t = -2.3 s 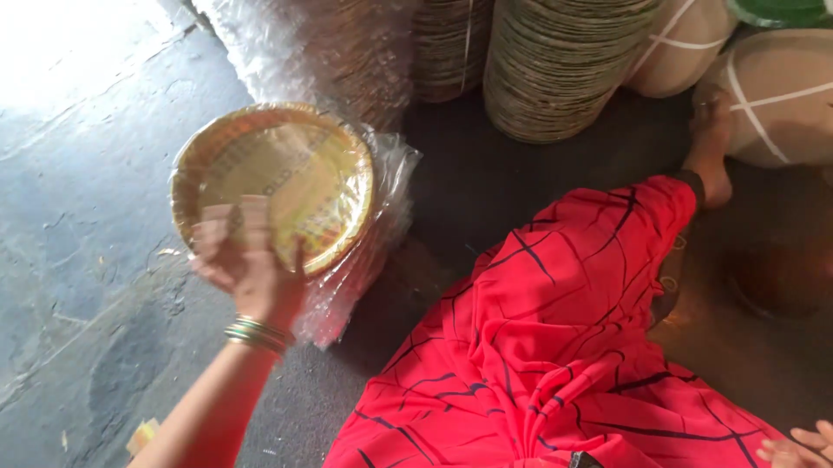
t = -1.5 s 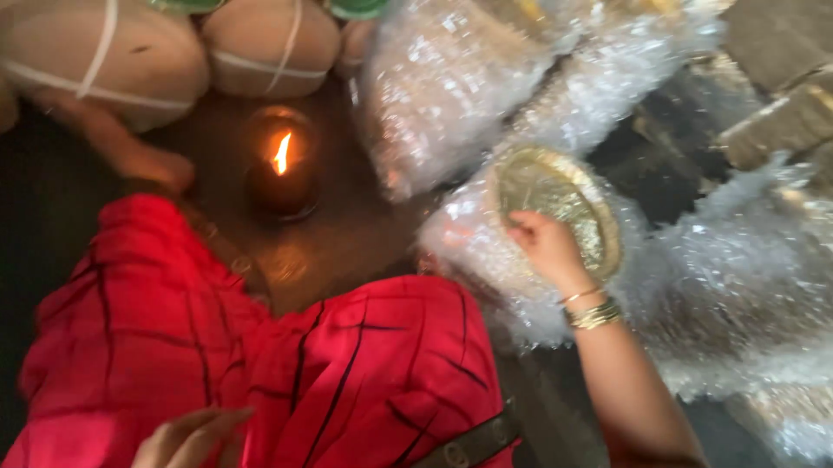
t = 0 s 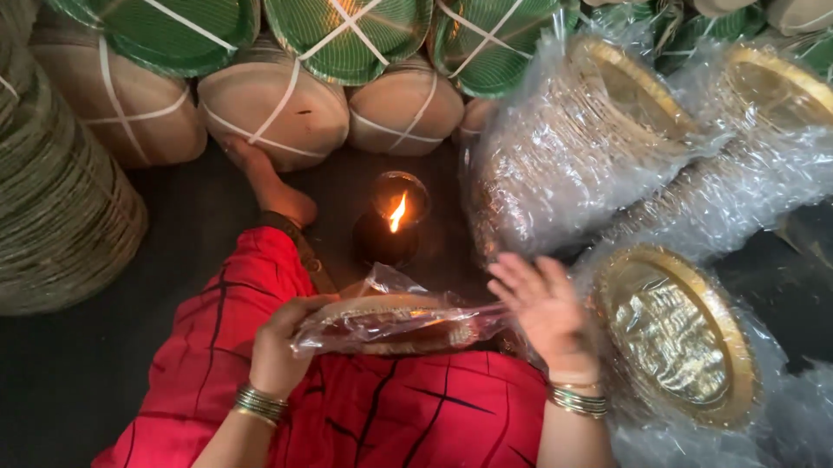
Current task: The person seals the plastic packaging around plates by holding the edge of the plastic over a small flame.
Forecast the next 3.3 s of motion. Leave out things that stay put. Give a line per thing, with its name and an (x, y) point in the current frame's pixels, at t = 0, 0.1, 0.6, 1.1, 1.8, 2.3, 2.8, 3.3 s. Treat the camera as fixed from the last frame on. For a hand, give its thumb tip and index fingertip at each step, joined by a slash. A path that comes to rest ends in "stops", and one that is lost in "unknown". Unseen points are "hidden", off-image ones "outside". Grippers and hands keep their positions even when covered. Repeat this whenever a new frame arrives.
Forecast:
plastic-wrapped pack of gold plates: (394, 325) (397, 326) (415, 349) (445, 344) (385, 321) (396, 339) (390, 364) (360, 311)
left hand: (325, 327)/(329, 303) (331, 331)/(333, 305) (330, 345)/(341, 356) (466, 298)/(455, 300) (374, 365)/(368, 312) (394, 456)/(408, 439) (400, 403)/(403, 391) (349, 330)/(345, 303)
right hand: (542, 332)/(534, 270) (483, 328)/(480, 274) (546, 270)/(510, 284) (483, 311)/(483, 284) (435, 243)/(434, 239) (511, 342)/(476, 325) (428, 409)/(436, 379) (401, 222)/(407, 219)

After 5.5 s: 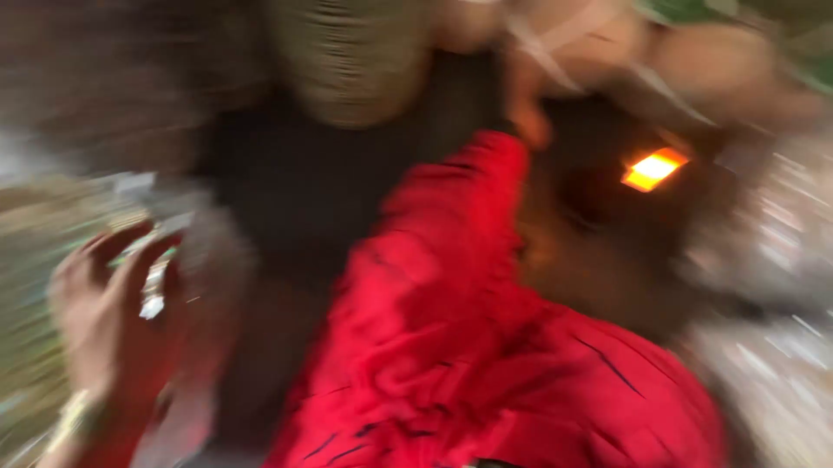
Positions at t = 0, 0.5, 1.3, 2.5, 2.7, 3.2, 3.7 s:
plastic-wrapped pack of gold plates: hidden (681, 381) (571, 289) (589, 304) (574, 280) (565, 306) (557, 331)
left hand: (172, 276)/(168, 249) (498, 305)/(512, 299) (492, 251)/(504, 242) (596, 265)/(580, 267) (544, 298)/(553, 260) (525, 334)/(550, 321) (508, 420)/(515, 416)
right hand: (807, 333)/(806, 312) outside/(676, 425) (821, 380)/(809, 288) (649, 289)/(644, 282) (647, 239)/(646, 234) (649, 276)/(650, 270) (634, 417)/(642, 353)

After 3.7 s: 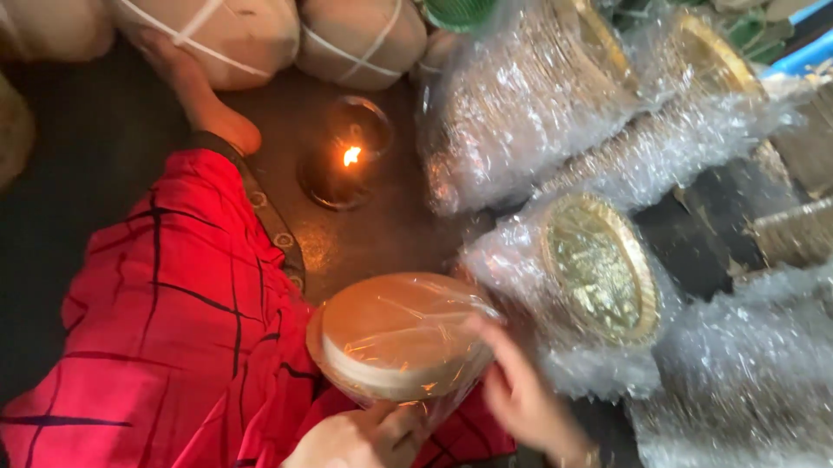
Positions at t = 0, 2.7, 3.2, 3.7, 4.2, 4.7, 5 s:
plastic-wrapped pack of gold plates: (404, 338) outside outside hidden hidden hidden hidden
plastic-wrapped pack of gold plates: (599, 269) hidden hidden (587, 259) (542, 300) (389, 278) (369, 301)
left hand: (401, 445)/(405, 436) outside outside (175, 428)/(191, 396) (378, 350)/(390, 331) (309, 311)/(307, 283) (307, 313)/(309, 282)
right hand: (493, 372)/(476, 320) (463, 268)/(466, 260) unknown

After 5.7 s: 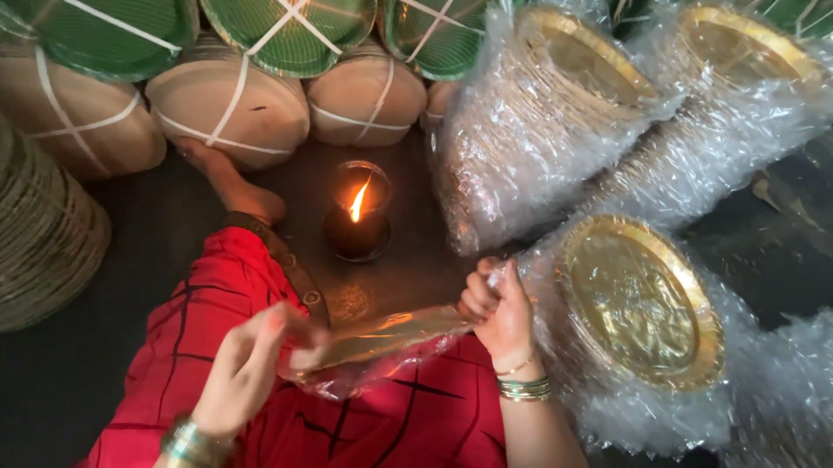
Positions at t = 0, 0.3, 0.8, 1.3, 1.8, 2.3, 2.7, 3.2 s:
plastic-wrapped pack of gold plates: (384, 348) (412, 374) (390, 336) (354, 316) (370, 364) (327, 398) (330, 321) (344, 381)
left hand: (295, 324)/(315, 336) (462, 321)/(459, 297) (366, 351)/(367, 327) (345, 356)/(341, 304) outside (361, 387)/(356, 386) (326, 344)/(317, 318) (362, 429)/(380, 402)
right hand: (514, 266)/(484, 274) (506, 297)/(462, 263) (446, 278)/(442, 271) (420, 239)/(417, 234) (509, 368)/(470, 338) (410, 391)/(408, 374) (380, 227)/(384, 225) (463, 353)/(450, 343)

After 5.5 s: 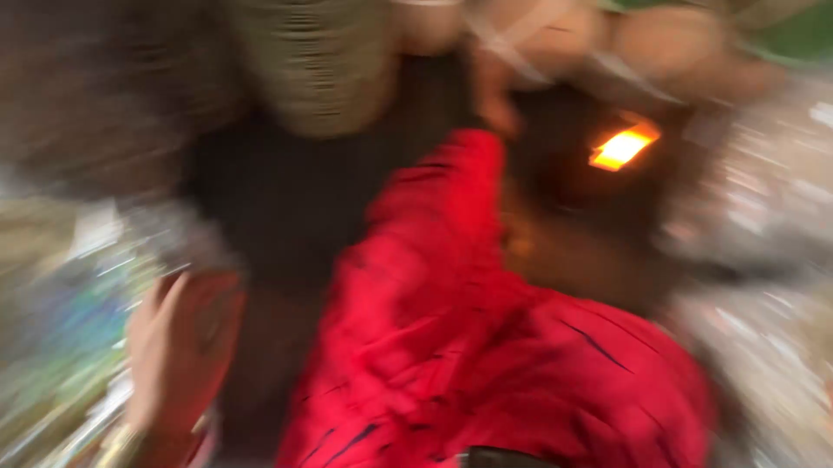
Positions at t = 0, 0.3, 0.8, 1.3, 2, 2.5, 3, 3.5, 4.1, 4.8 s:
plastic-wrapped pack of gold plates: hidden (804, 342) (598, 285) (595, 285) (594, 343) (614, 324) (570, 264) (563, 307) (579, 300) (534, 251)
left hand: (237, 299)/(227, 280) (417, 289)/(444, 292) (506, 262)/(516, 230) (505, 265)/(515, 242) (586, 289)/(594, 281) (631, 277)/(607, 278) (544, 342)/(543, 251) (531, 386)/(569, 374) (572, 369)/(574, 356) (510, 290)/(509, 249)
right hand: (828, 303)/outside (752, 440)/(757, 402) (716, 320)/(725, 302) (716, 361)/(740, 284) (776, 339)/(686, 282) (660, 316)/(652, 306) (622, 207)/(625, 204) (680, 352)/(657, 328) (587, 387)/(604, 354) (597, 206)/(600, 206)

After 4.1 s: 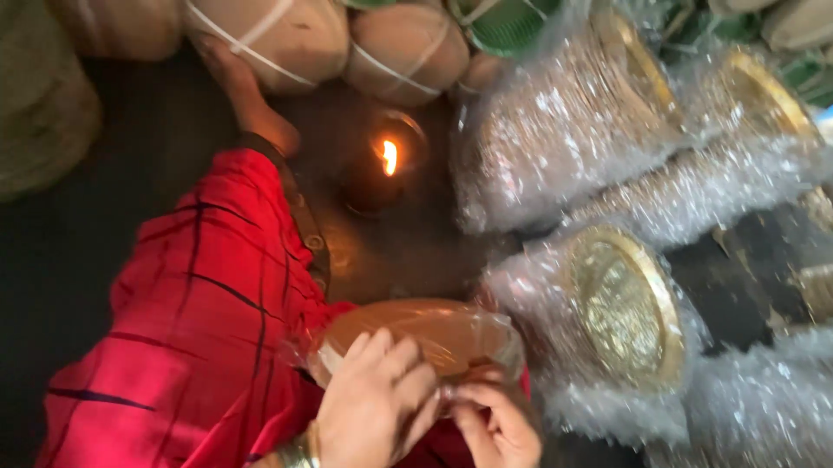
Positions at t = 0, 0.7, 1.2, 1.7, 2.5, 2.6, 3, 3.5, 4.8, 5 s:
plastic-wrapped pack of gold plates: (419, 348) (361, 287) (402, 362) outside outside outside outside outside hidden hidden
plastic-wrapped pack of gold plates: (625, 308) (625, 308) (625, 308) hidden hidden hidden hidden hidden (444, 368) (439, 317)
left hand: (432, 409)/(430, 395) (357, 325)/(346, 279) (413, 444)/(452, 425) unknown
right hand: (450, 413)/(456, 377) (418, 210)/(420, 209) (514, 374)/(501, 340) (503, 263)/(486, 267) (478, 277)/(484, 261) (476, 284)/(480, 269) (472, 295)/(477, 275) (579, 318)/(581, 317) (523, 369)/(540, 326) (525, 299)/(551, 256)

